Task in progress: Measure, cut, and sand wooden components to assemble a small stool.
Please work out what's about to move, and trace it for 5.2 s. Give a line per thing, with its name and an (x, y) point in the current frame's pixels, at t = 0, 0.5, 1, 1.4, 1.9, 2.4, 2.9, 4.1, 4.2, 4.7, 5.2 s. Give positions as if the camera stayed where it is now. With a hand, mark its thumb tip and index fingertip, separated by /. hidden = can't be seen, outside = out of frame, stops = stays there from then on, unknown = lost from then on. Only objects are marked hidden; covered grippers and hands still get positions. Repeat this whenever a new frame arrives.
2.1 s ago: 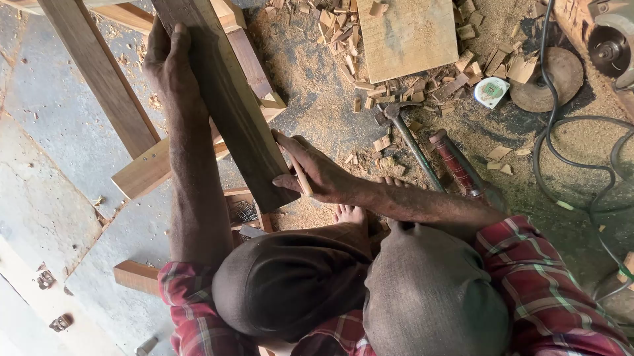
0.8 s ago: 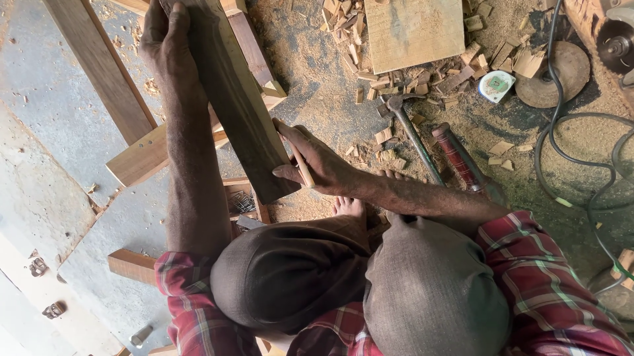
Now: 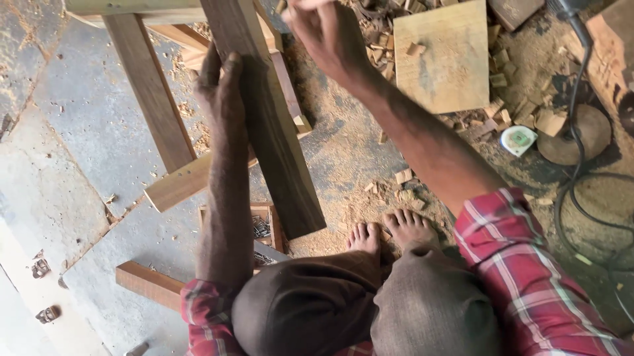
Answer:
dark wooden plank: (263, 104) (257, 101) (258, 101) (259, 105) (263, 109) (273, 110) (282, 111) (274, 96) (272, 86) (122, 247) outside
pale pencil: (307, 3) (298, 13) (290, 22) (283, 29) (311, 84) (332, 120) (329, 86) (385, 153) (383, 160) (405, 143) (329, 140)
left hand: (235, 57)/(215, 37) (235, 60)/(215, 38) (234, 62)/(216, 40) (234, 61)/(216, 41) (235, 60)/(222, 39) (239, 56)/(224, 33) (243, 52)/(238, 38) (240, 46)/(233, 25) (234, 44)/(223, 22) (137, 265)/(125, 247) outside

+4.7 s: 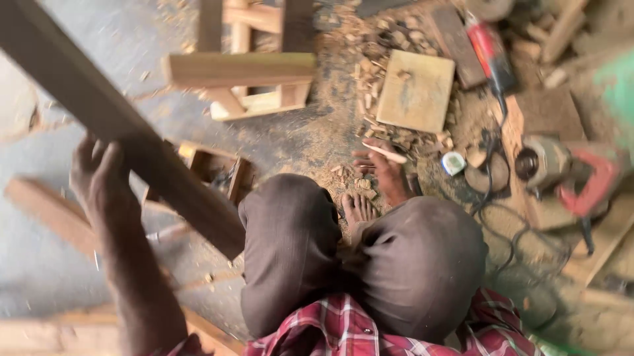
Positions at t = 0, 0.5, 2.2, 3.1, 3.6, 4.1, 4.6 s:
dark wooden plank: (109, 124) outside hidden hidden hidden hidden hidden
pale pencil: (384, 152) (309, 143) hidden (388, 195) stops
wooden stool frame: (253, 54) (253, 54) (253, 54) (253, 54) (262, 42) (264, 63) (275, 65)
red handheld circular saw: (570, 173) (570, 173) (570, 173) (570, 173) (622, 150) (607, 157) (607, 173)
left hand: (119, 148)/(109, 126) outside (264, 81)/(240, 39) (274, 75)/(251, 42) (275, 79)/(250, 33) (302, 87)/(268, 46) (221, 47)/(206, 41)
right hand: (370, 149)/(362, 142) (303, 162)/(300, 164) (548, 183)/(544, 183) (558, 181)/(549, 182) (565, 186)/(556, 186) (568, 198)/(584, 202) (592, 206)/(572, 207)

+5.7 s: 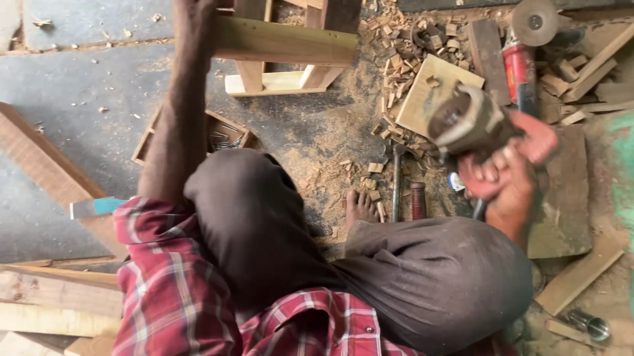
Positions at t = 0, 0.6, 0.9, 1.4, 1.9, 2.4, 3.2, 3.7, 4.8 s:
wooden stool frame: (282, 35) (296, 34) (294, 34) (294, 36) (293, 36) (295, 36) (296, 34) (298, 30) (298, 23)
red handheld circular saw: (490, 133) (417, 92) (404, 87) (398, 85) (395, 83) (397, 83) (398, 81) (401, 79) (425, 58)
left hand: outside outside/(228, 10) (229, 0)/(229, 10) outside/(231, 8) outside/(232, 7) outside/(232, 6) (247, 7)/(242, 16) (250, 12)/(244, 14) (247, 4)/(238, 9)
right hand: (534, 151)/(528, 145) (422, 103)/(428, 83) (410, 102)/(416, 82) (406, 99)/(411, 81) (405, 98)/(409, 81) (404, 97)/(410, 80) (402, 98)/(409, 87) (398, 100)/(403, 90) (419, 75)/(425, 54)

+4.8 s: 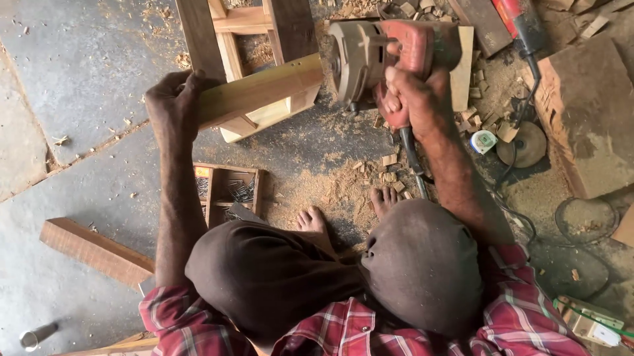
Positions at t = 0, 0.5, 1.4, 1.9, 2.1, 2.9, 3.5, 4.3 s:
wooden stool frame: (256, 64) (246, 66) (241, 60) (243, 67) (242, 65) (238, 57) (235, 53) (240, 57)
red handheld circular saw: (388, 61) (368, 84) (355, 51) (352, 47) (350, 43) (346, 10) outside outside
left hand: (201, 71)/(196, 76) (194, 74)/(190, 76) (194, 85)/(185, 86) (195, 85)/(189, 86) (195, 86)/(190, 87) (197, 100)/(188, 98) (195, 101)/(184, 95) (201, 102)/(190, 97)
right hand: (390, 76)/(389, 50) (366, 97)/(364, 78) (349, 56)/(349, 46) (359, 50)/(359, 40) (357, 48)/(358, 35) (351, 17)/(353, 4) outside outside

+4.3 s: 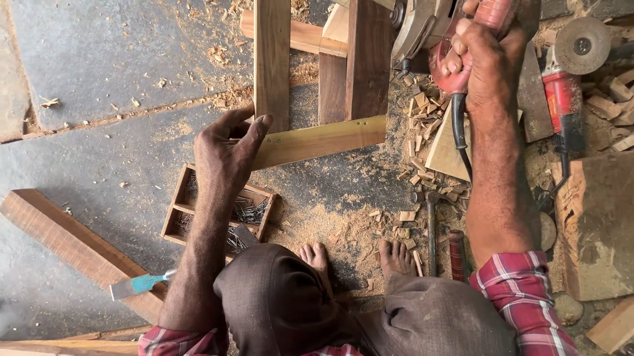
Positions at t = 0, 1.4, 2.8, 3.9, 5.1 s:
wooden stool frame: (317, 79) hidden (340, 55) stops
red handheld circular saw: (456, 25) (519, 70) (496, 149) (487, 135) (490, 115)
right hand: (463, 30)/(468, 14) (532, 83)/(526, 56) (497, 170)/(498, 134) (491, 154)/(493, 121) (492, 141)/(496, 120)

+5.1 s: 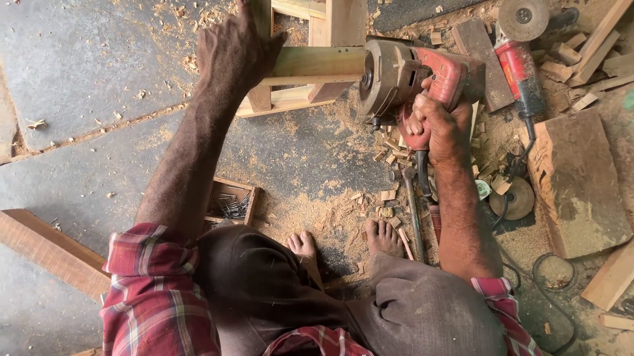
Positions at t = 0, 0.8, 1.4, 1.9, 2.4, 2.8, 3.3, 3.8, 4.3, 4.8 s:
wooden stool frame: (300, 49) (271, 28) (299, 25) (300, 35) (317, 36) (304, 49) (277, 32) (236, 19) (271, 35) (278, 48)
red handheld circular saw: (416, 81) (437, 59) (421, 76) (447, 68) (452, 21) (441, 69) (457, 108) (431, 106) (420, 99) (397, 88)
left hand: (282, 38)/outside (254, 58)/(202, 5) (274, 47)/outside (265, 55)/(224, 2) (279, 56)/(241, 0) outside outside (213, 87)/(216, 84) (236, 54)/(201, 26) (243, 51)/(213, 25)
right hand: (420, 101)/(423, 86) (427, 74)/(428, 54) (412, 90)/(410, 73) (446, 76)/(446, 57) (458, 34)/(462, 16) (448, 73)/(455, 47) (469, 110)/(472, 95) (455, 121)/(451, 106) (423, 118)/(422, 97) (404, 103)/(402, 80)

